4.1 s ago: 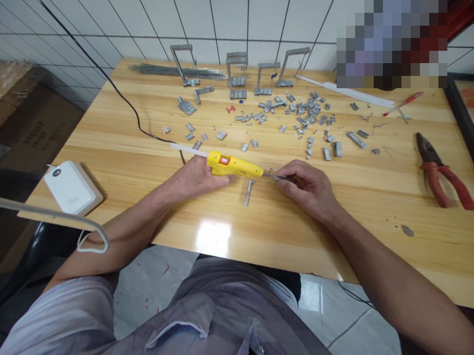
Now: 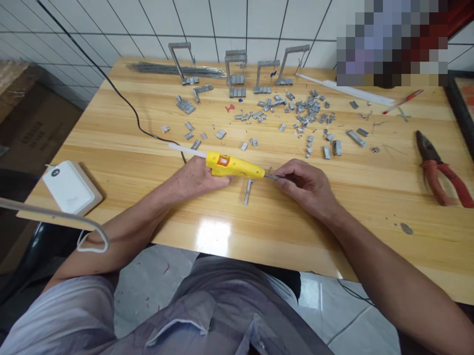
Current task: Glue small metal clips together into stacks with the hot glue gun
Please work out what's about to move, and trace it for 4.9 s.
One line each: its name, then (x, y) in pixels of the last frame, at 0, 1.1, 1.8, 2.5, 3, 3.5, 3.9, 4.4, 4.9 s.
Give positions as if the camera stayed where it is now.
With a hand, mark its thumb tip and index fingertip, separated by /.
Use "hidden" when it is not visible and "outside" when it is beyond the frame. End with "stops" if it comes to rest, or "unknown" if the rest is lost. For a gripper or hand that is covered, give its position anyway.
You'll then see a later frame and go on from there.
yellow hot glue gun: (231, 166) (232, 167) (232, 167) (231, 166) (231, 165) (228, 160) (171, 96) (146, 113) (136, 124)
left hand: (230, 180)/(228, 179) (229, 180)/(227, 178) (229, 181)/(226, 180) (231, 180)/(231, 178) (230, 178)/(228, 177) (230, 173)/(229, 170) (181, 120)/(180, 115) (150, 123)/(142, 116) (170, 118)/(164, 115)

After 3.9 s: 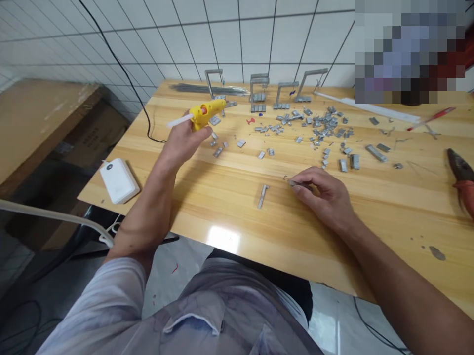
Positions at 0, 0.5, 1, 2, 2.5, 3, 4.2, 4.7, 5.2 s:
yellow hot glue gun: (206, 111) (180, 124) (175, 133) stops
long dark gray strip of metal clips: (300, 184) (300, 183) (294, 192) (302, 184) (303, 189) stops
light gray strip of metal clips with short end tab: (263, 196) (263, 196) (263, 196) (272, 188) (278, 176) (280, 183) (283, 186) stops
left hand: (210, 130)/(210, 126) (183, 131)/(177, 126) (201, 128)/(197, 126) (277, 185)/(267, 181) (283, 186)/(282, 174) (284, 190)/(285, 182) (283, 193)/(287, 185) stops
right hand: (293, 185)/(289, 185) (293, 185)/(288, 184) (287, 193)/(283, 194) (296, 184)/(294, 183) (296, 188)/(292, 187) (295, 191)/(290, 189) stops

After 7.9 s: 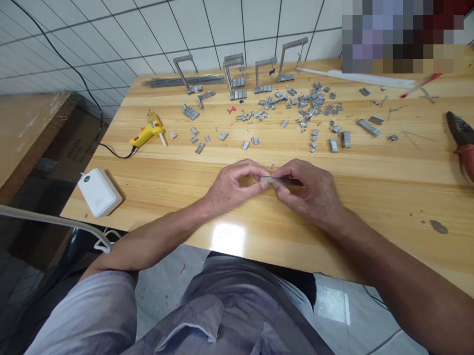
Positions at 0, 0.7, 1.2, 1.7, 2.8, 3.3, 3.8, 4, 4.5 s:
long dark gray strip of metal clips: (286, 180) (286, 181) (285, 182) (284, 180) (275, 178) (286, 183) (287, 182) (287, 182) (283, 184)
light gray strip of metal clips with short end tab: (264, 179) (263, 179) (263, 180) (260, 177) (254, 188) (261, 181) stops
right hand: (276, 183)/(273, 183) (276, 183)/(274, 183) (275, 183)/(273, 183) (275, 185)/(273, 178) (276, 177)/(278, 172) (273, 184)/(274, 184) (273, 184)/(273, 184) (273, 183)/(274, 184) (270, 187)/(268, 178)

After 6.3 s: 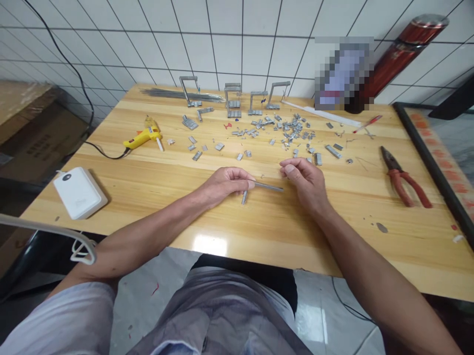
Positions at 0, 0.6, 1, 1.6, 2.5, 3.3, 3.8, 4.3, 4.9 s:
long dark gray strip of metal clips: (269, 186) (271, 191) (269, 192) (268, 198) (265, 199) (262, 163) (259, 144) (259, 147) (260, 137)
light gray strip of metal clips with short end tab: (244, 197) (247, 198) (245, 198) (245, 201) (244, 201) (237, 175) (230, 140) (235, 141) (258, 108)
left hand: (257, 185)/(253, 183) (258, 189)/(254, 184) (258, 191)/(253, 187) (256, 193)/(253, 191) (255, 191)/(251, 192) (248, 164)/(243, 163) (250, 136)/(248, 136) (247, 139)/(247, 138) (269, 121)/(270, 117)
right hand: (284, 165)/(280, 167) (282, 166)/(281, 167) (281, 168)/(278, 167) (285, 168)/(282, 169) (283, 168)/(279, 169) (295, 156)/(292, 161) (281, 138)/(281, 135) (267, 150)/(267, 146) (261, 150)/(266, 154)

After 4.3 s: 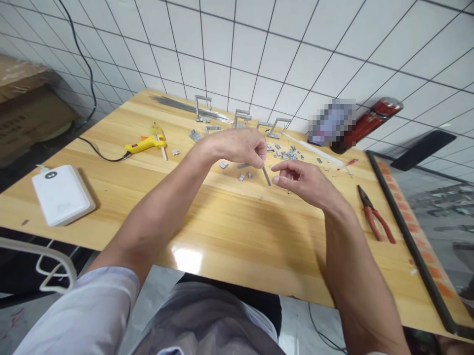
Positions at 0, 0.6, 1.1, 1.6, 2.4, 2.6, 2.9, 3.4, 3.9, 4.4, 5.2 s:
long dark gray strip of metal clips: (266, 176) (268, 168) (312, 143) (319, 143) (314, 172) (312, 174) (308, 175) (310, 174) (322, 197) (321, 193) (321, 211)
light gray strip of metal clips with short end tab: (244, 166) (272, 145) (303, 121) (319, 118) (314, 154) (312, 156) (309, 159) (312, 158) (315, 178) (314, 176) (310, 202)
left hand: (255, 166)/(256, 166) (281, 158)/(280, 153) (277, 108)/(274, 119) (296, 165)/(297, 165) (300, 192)/(298, 189) (298, 189)/(296, 190) (295, 189)/(290, 190) (283, 195)/(282, 190) (281, 255)/(278, 255) (264, 195)/(260, 199) (268, 241)/(263, 244)
right hand: (272, 178)/(271, 174) (266, 178)/(270, 181) (296, 153)/(295, 154) (305, 152)/(302, 154) (301, 177)/(301, 180) (298, 179)/(299, 179) (294, 181)/(297, 178) (296, 180)/(297, 179) (315, 197)/(315, 196) (314, 198)/(313, 194) (321, 217)/(319, 219)

